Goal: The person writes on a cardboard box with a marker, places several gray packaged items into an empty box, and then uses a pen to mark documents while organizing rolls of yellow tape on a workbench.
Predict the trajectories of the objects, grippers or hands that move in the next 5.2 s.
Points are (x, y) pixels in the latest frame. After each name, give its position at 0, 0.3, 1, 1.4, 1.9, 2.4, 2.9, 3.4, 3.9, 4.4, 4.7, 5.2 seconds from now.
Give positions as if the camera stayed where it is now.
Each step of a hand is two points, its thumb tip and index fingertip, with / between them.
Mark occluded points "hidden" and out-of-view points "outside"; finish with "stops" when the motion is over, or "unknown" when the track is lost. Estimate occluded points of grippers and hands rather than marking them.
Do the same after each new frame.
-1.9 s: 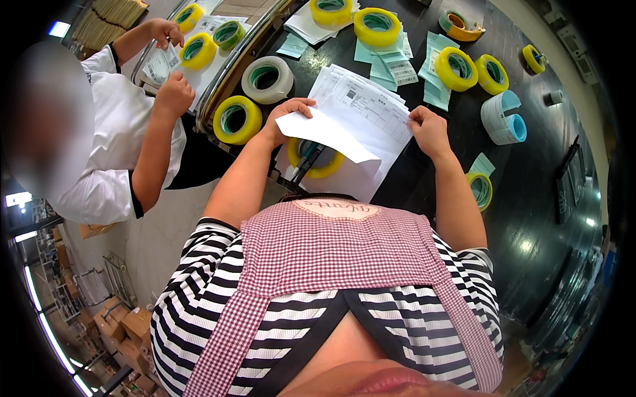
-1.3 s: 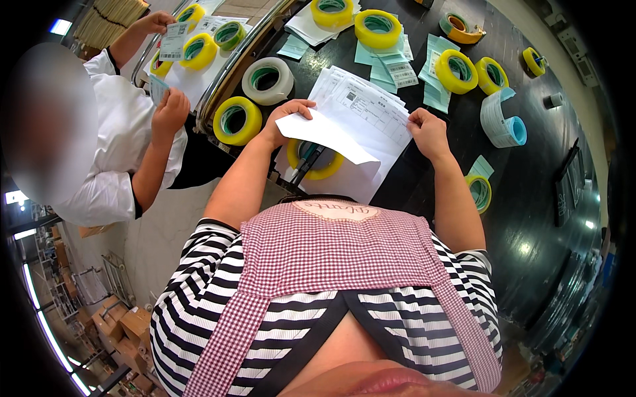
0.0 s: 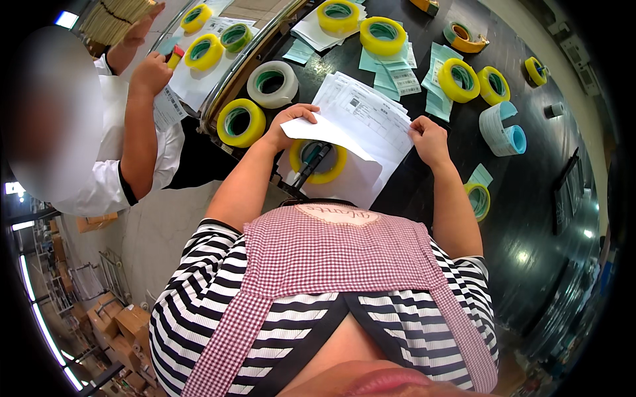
white printed paper sheets: (340, 150) (340, 151) (339, 147) (346, 141) (346, 141) (346, 141) (346, 141) (346, 141) (346, 141) (349, 139) (350, 137) (346, 142)
left hand: (312, 127)/(316, 124) (312, 128)/(315, 123) (319, 130)/(320, 125) (282, 125)/(287, 106) (227, 227)/(224, 220) (263, 222)/(258, 207) (280, 230)/(280, 218) (284, 232)/(284, 221) (283, 232)/(282, 221) (283, 229)/(283, 219) (282, 227)/(282, 217) (281, 221)/(280, 212)
right hand: (412, 132)/(413, 127) (412, 131)/(414, 127) (417, 130)/(420, 128) (417, 128)/(419, 127) (423, 129)/(427, 130) (412, 123)/(416, 121) (412, 125)/(417, 122) (414, 124)/(419, 123) (403, 132)/(413, 115) (396, 127)/(405, 109) (402, 124)/(398, 110) (401, 127)/(390, 116)

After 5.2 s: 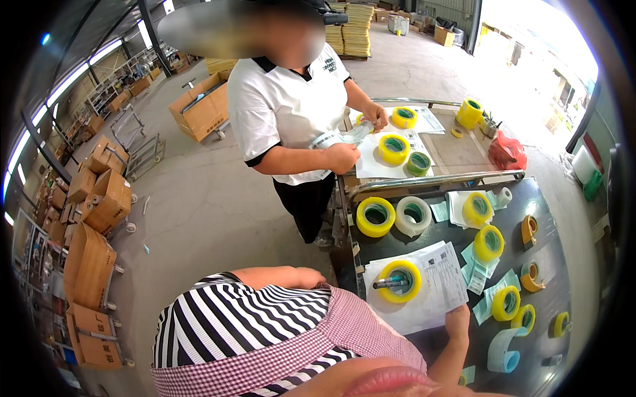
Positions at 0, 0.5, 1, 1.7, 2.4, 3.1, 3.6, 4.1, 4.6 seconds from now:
white printed paper sheets: (423, 288) (424, 286) (424, 287) (415, 293) (416, 294) (418, 294) (436, 291) (436, 284) (426, 293)
left hand: (319, 292)/(323, 287) (374, 262)/(377, 259) (422, 259)/(439, 240) (406, 266)/(408, 263) (402, 279)/(415, 273) (416, 279)/(424, 270) (434, 277)/(437, 268) (433, 265)/(439, 260) (431, 273)/(437, 272)
right hand: (451, 307)/(452, 296) (448, 311)/(447, 311) (445, 313)/(440, 308) (453, 314)/(456, 308) (451, 315)/(453, 306) (460, 316)/(461, 309) (472, 311)/(477, 302) (475, 307)/(479, 302) (463, 316)/(470, 307)

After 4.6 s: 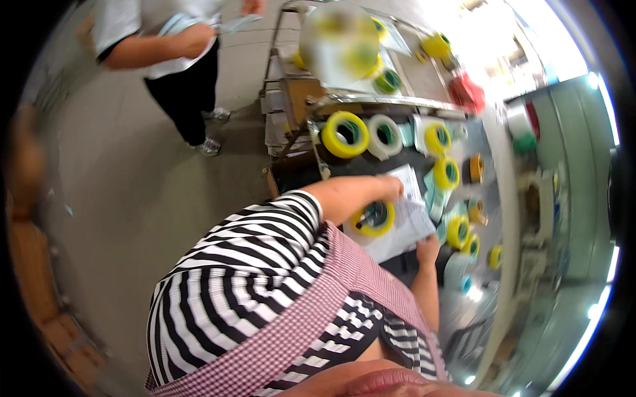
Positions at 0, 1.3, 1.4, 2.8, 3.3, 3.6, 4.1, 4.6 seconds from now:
white printed paper sheets: (397, 221) (379, 217) (379, 217) (381, 214) (378, 213) (381, 215) stops
left hand: (394, 196)/(399, 196) (382, 183)/(382, 177) (382, 183)/(382, 177) (383, 184)/(382, 177) (377, 190)/(377, 176) (377, 190)/(380, 180) stops

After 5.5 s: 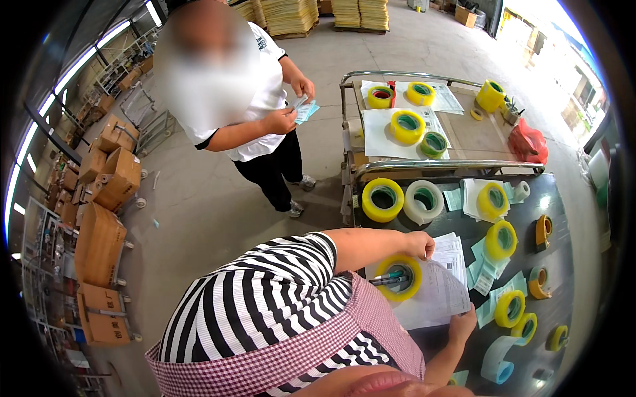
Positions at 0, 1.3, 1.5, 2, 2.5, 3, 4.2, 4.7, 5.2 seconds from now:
white printed paper sheets: (427, 291) (421, 289) (424, 288) (424, 290) (424, 288) (419, 291) (408, 290) stops
left hand: (423, 260)/(425, 258) (419, 264)/(424, 263) (420, 263)/(427, 262) (419, 265)/(422, 263) (413, 262)/(418, 257) (410, 263)/(412, 255) (403, 255)/(405, 256) (403, 258)/(407, 253) (405, 258)/(413, 254)
right hand: (456, 307)/(462, 302) (459, 312)/(465, 302) (454, 309)/(462, 300) (453, 308)/(461, 300) (455, 308)/(461, 300) (453, 307)/(460, 299) (455, 308)/(462, 297) (447, 313)/(464, 294) (444, 321)/(453, 307)

